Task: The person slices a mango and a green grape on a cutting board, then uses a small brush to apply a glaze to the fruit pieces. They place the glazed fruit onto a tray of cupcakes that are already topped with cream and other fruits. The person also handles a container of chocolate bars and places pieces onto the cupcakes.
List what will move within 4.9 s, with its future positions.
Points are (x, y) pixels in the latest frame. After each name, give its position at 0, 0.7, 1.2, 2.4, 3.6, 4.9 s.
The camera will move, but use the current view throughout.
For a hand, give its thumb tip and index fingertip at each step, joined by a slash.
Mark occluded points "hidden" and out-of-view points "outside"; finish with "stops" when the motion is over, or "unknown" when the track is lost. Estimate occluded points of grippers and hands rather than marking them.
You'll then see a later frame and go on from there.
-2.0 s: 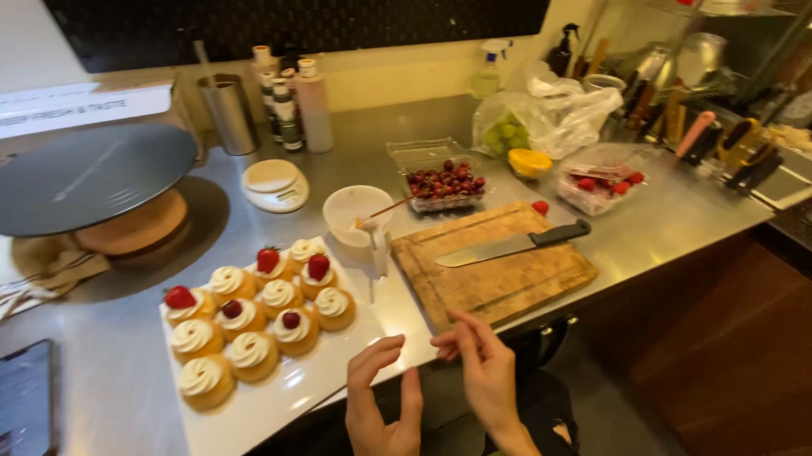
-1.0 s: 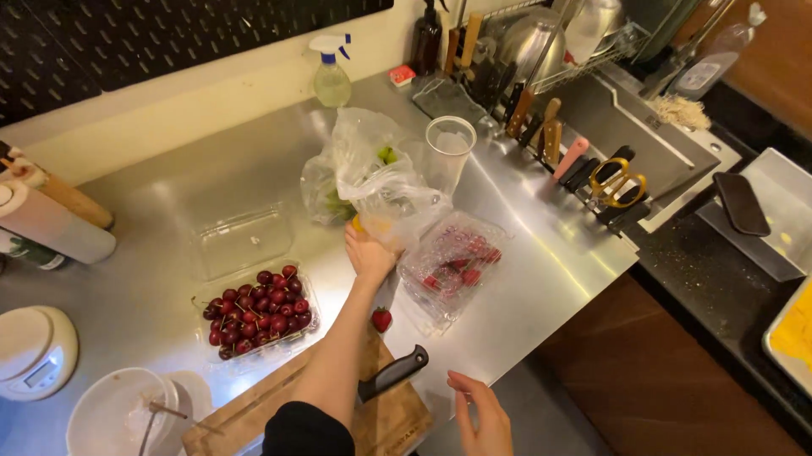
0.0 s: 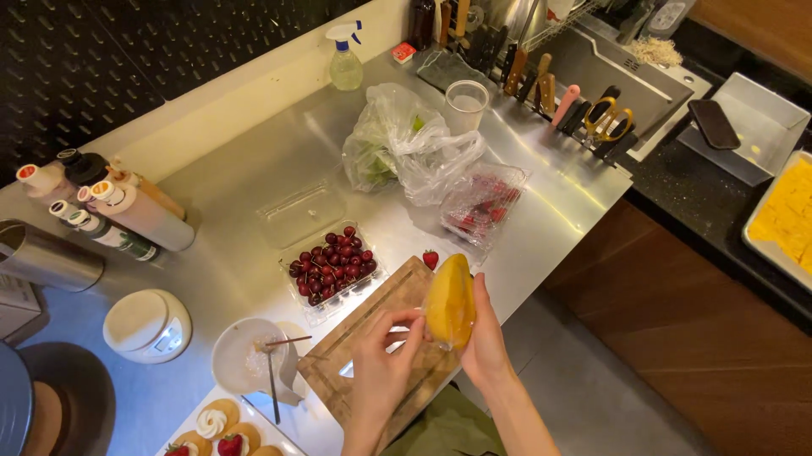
yellow mango: (450, 301) (501, 289) (460, 301) (368, 371) (371, 335) (368, 333)
black-handled kitchen knife: (396, 342) (396, 342) (396, 342) (396, 342) (410, 351) (413, 345)
clear plastic wrap: (444, 310) (510, 248) (421, 305) (404, 243) (419, 253) (419, 253)
left hand: (421, 322)/(426, 316) (472, 236)/(464, 218) (474, 327)/(413, 288) (345, 377)/(356, 346) (336, 330)/(359, 311) (324, 337)/(336, 297)
right hand: (481, 276)/(444, 294) (510, 268)/(483, 276) (453, 344)/(464, 336) (446, 241)/(435, 238) (447, 338)/(409, 308) (450, 332)/(409, 302)

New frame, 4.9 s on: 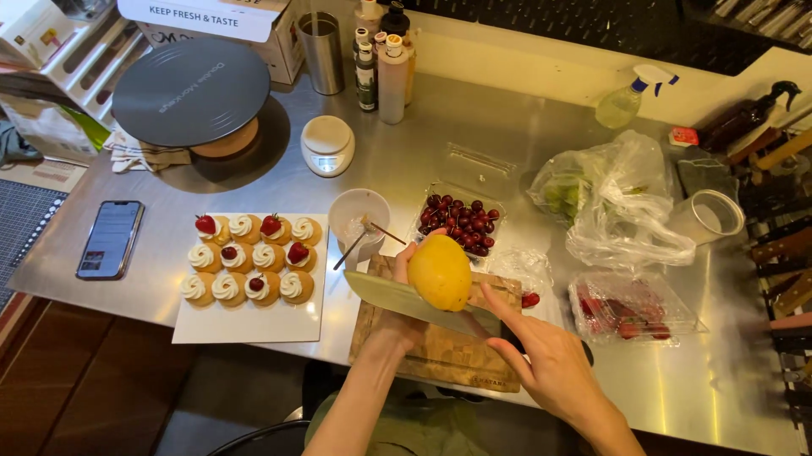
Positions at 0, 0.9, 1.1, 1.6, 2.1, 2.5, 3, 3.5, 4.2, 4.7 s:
yellow mango: (440, 272) (445, 276) (434, 273) (451, 273) (475, 284) (479, 286) (474, 293) (479, 288) (452, 274) (471, 280)
black-handled kitchen knife: (457, 318) (470, 313) (497, 318) (497, 313) (498, 315) (501, 306) (513, 316) (519, 313) (532, 312) (533, 300)
left hand: (411, 245)/(443, 232) (418, 250)/(448, 235) (409, 248)/(441, 233) (422, 252)/(451, 231) (448, 259)/(474, 238) (455, 257)/(483, 237) (443, 261)/(472, 226) (446, 256)/(473, 216) (409, 240)/(445, 201) (423, 246)/(460, 214)
right hand: (490, 343)/(487, 289) (490, 336)/(487, 289) (525, 337)/(519, 289) (517, 340)/(514, 286) (516, 339)/(506, 290) (513, 330)/(506, 277) (534, 338)/(519, 284) (541, 341)/(529, 286) (552, 338)/(546, 283) (554, 325)/(542, 272)

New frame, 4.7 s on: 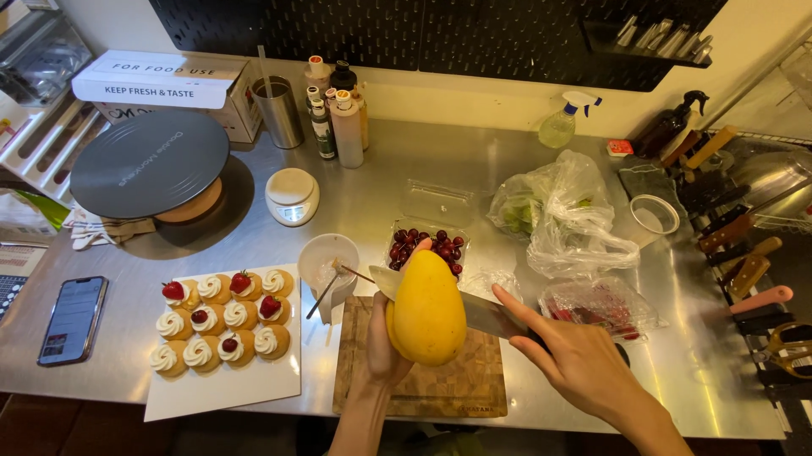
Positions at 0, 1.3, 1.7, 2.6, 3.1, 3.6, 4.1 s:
yellow mango: (428, 308) (435, 297) (440, 363) hidden hidden outside outside
black-handled kitchen knife: (495, 318) (529, 289) outside outside outside outside outside
left hand: (383, 281)/(415, 246) (417, 349)/(498, 333) (443, 387)/(447, 344) unknown
right hand: (517, 339)/(498, 290) (556, 317)/(569, 266) (778, 418)/outside outside outside outside outside

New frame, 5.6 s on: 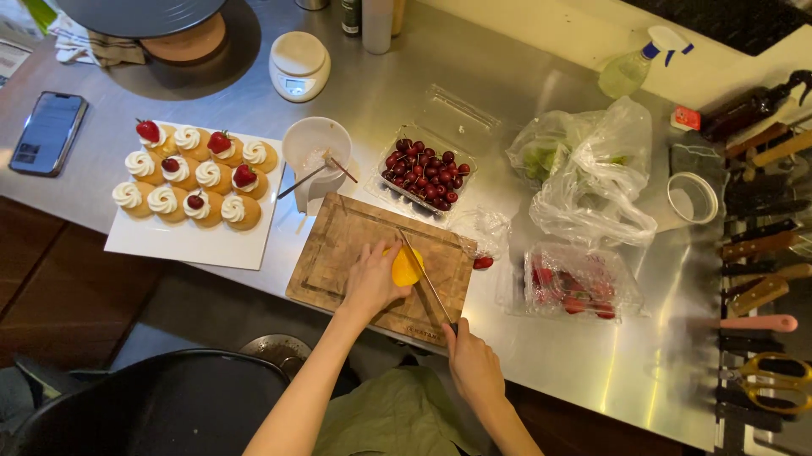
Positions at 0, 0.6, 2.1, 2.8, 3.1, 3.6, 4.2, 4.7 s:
yellow mango: (406, 266) (401, 270) (348, 241) (335, 248) stops
black-handled kitchen knife: (433, 291) (440, 298) (427, 309) (457, 263) (379, 332) (369, 325) (357, 327) (352, 330)
small mango chunk: hidden hidden (405, 258) (410, 259) (390, 274) (372, 280) (379, 297) (357, 333)
left hand: (410, 291)/(399, 242) (412, 292)/(392, 239) (371, 257)/(344, 220) (431, 278)/(406, 244) (360, 241)/(377, 249) (335, 252)/(353, 254) (346, 255)/(366, 270) (303, 288)/(379, 297)
right hand: (443, 330)/(457, 340) (455, 328)/(469, 337) (442, 340)/(460, 348) (473, 322)/(459, 295) (412, 350)/(418, 305) (407, 339)/(400, 299) (417, 342)/(401, 295) (415, 345)/(390, 297)

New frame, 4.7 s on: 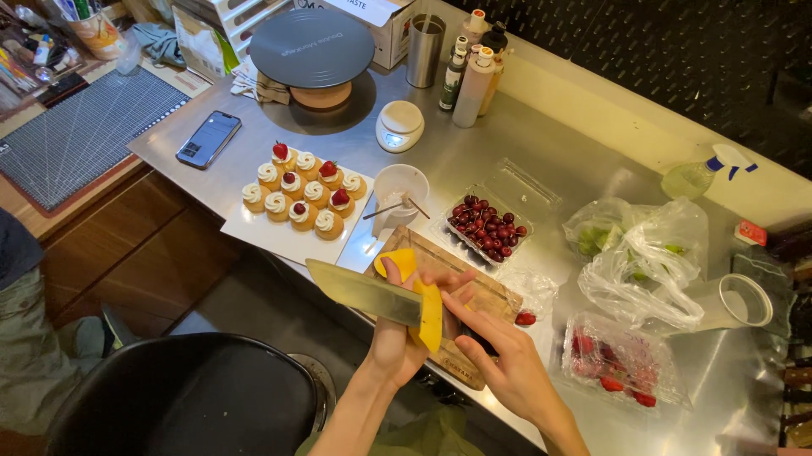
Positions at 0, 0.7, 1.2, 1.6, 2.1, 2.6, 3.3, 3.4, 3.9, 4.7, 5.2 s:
black-handled kitchen knife: (412, 309) (428, 293) (485, 318) (473, 308) (455, 353) (494, 353) (476, 311) stops
small thin glaze brush: (417, 208) (417, 208) (417, 208) (417, 208) (417, 208) (417, 208) (417, 208) (417, 208) (417, 208) (415, 201) (365, 194)
mango peel strip: (430, 317) (449, 323) (491, 302) stops
small mango chunk: (417, 310) (419, 316) (430, 312) (429, 305) (428, 307) (426, 305) (433, 304) (424, 294) (375, 238) (301, 256) (259, 226)
small mango chunk: hidden hidden hidden hidden (442, 301) (442, 301) (439, 303) (435, 299) (415, 278) (439, 311) (439, 311)
left hand: (387, 263)/(440, 287) (408, 285)/(453, 278) (439, 320)/(435, 306) (433, 316)/(426, 297) (430, 315)/(431, 302) (433, 312)/(433, 296) (431, 311)/(437, 293) (433, 296)/(442, 283) (390, 249)/(405, 224) (301, 258)/(315, 249) (253, 225)/(276, 220)
right hand: (459, 339)/(444, 297) (484, 330)/(464, 296) (496, 330)/(480, 322) (481, 341)/(477, 346) (467, 389)/(468, 411) (496, 379)/(501, 367) (441, 311)/(439, 299) (441, 305)/(439, 297) (408, 274)/(420, 265) (429, 207)/(436, 205) (400, 204)/(402, 207)

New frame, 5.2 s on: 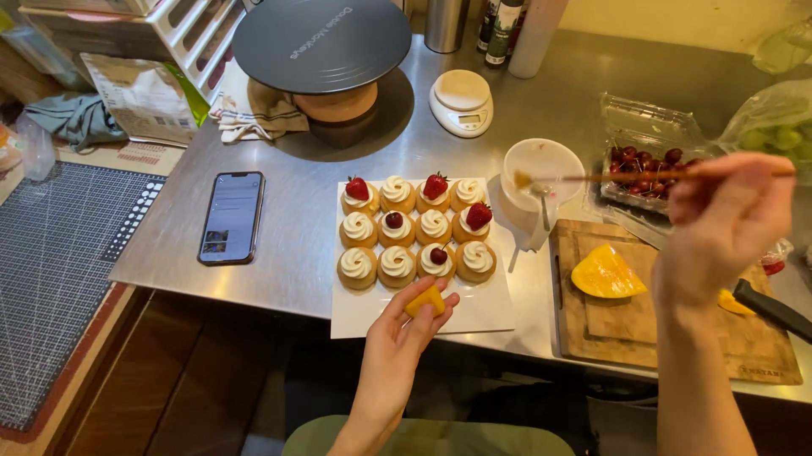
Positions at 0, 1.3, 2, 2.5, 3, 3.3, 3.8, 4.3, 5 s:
small thin glaze brush: (647, 176) (554, 292) (531, 279) (583, 316) (544, 337) (546, 354) (552, 337) (585, 191) (573, 192)
small mango chunk: (425, 301) (434, 320) (443, 324) (429, 308) (434, 302) (426, 298) (421, 300) (414, 292) (407, 156)
left hand: (426, 305)/(438, 281) (439, 329)/(435, 292) (457, 335)/(454, 302) (426, 317)/(430, 285) (417, 310)/(427, 278) (411, 307)/(420, 275) (416, 310)/(416, 276) (412, 307)/(405, 277) (347, 260)/(304, 230)
right hand: (748, 164)/(705, 174) (631, 261)/(600, 280) (563, 229)/(558, 256) (661, 315)/(626, 314) (614, 356)/(580, 334) (607, 395)/(575, 361) (645, 351)/(603, 336) (599, 214)/(612, 226) (409, 167)/(412, 155)

